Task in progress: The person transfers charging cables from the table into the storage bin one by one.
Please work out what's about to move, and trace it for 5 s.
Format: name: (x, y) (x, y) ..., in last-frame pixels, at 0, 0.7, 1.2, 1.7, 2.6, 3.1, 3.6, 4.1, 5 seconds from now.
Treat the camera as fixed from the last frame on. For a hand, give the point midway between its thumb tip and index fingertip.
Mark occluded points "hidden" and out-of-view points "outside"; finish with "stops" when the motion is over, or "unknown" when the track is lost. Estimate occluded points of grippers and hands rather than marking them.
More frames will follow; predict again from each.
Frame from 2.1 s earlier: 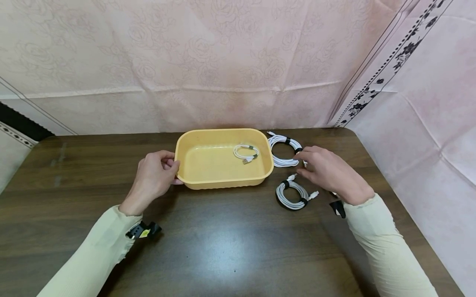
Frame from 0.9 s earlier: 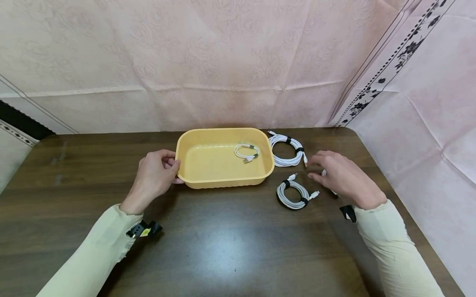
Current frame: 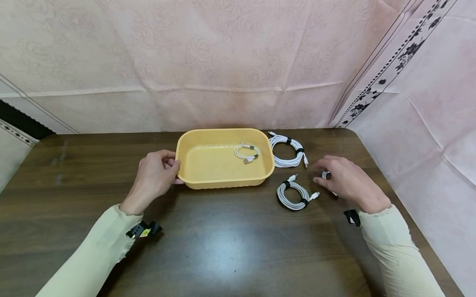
small coiled white charging cable: (329, 178) (329, 178) (330, 180) (331, 179) (330, 176) (330, 174) (331, 172) (329, 170) (324, 165)
right hand: (313, 175) (319, 180) (325, 183) (326, 187) (331, 185) (331, 183) (332, 181) (329, 179) (325, 175)

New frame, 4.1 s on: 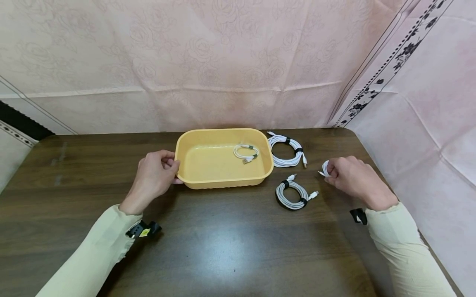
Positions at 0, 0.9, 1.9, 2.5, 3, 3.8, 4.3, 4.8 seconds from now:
small coiled white charging cable: (327, 169) (322, 164) (316, 158) (312, 155) (308, 153) (303, 151) (300, 150) (295, 148)
right hand: (328, 179) (323, 174) (319, 169) (314, 166) (310, 165) (309, 162) (301, 160) (298, 158)

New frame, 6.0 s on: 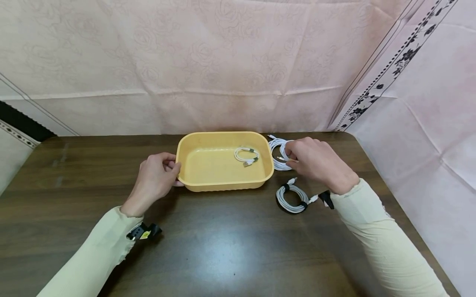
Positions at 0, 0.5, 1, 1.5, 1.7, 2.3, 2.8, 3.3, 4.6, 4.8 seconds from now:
small coiled white charging cable: (285, 151) (281, 151) (276, 150) (271, 149) (268, 149) (263, 150) (259, 150) (254, 151) (243, 160) (243, 162)
right hand: (289, 162) (285, 161) (283, 160) (275, 161) (274, 161) (268, 162) (265, 162) (260, 164) (248, 173) (248, 174)

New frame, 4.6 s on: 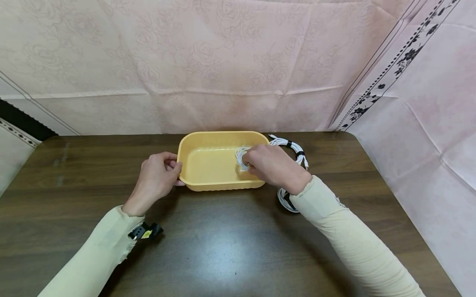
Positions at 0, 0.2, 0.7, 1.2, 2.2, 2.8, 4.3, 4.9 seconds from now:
small coiled white charging cable: (245, 160) (244, 162) (244, 164) (244, 166) (243, 169) (243, 171) (246, 173) (246, 173)

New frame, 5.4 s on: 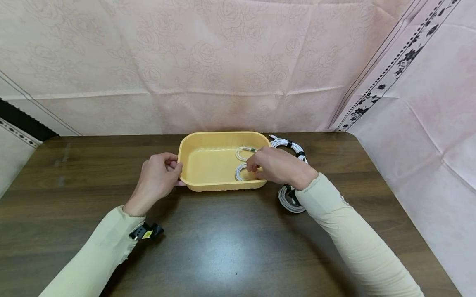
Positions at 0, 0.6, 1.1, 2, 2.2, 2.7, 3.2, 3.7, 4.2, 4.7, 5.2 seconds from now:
right hand: (252, 176) (251, 175) (254, 172) (255, 169) (255, 169) (257, 166) (261, 161) (264, 159) (266, 158) (269, 156) (271, 155)

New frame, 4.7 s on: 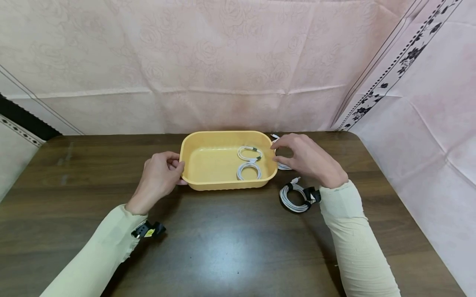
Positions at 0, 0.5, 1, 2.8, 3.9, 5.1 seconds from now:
right hand: (271, 155) (273, 154) (273, 155) (279, 157) (280, 160) (279, 165)

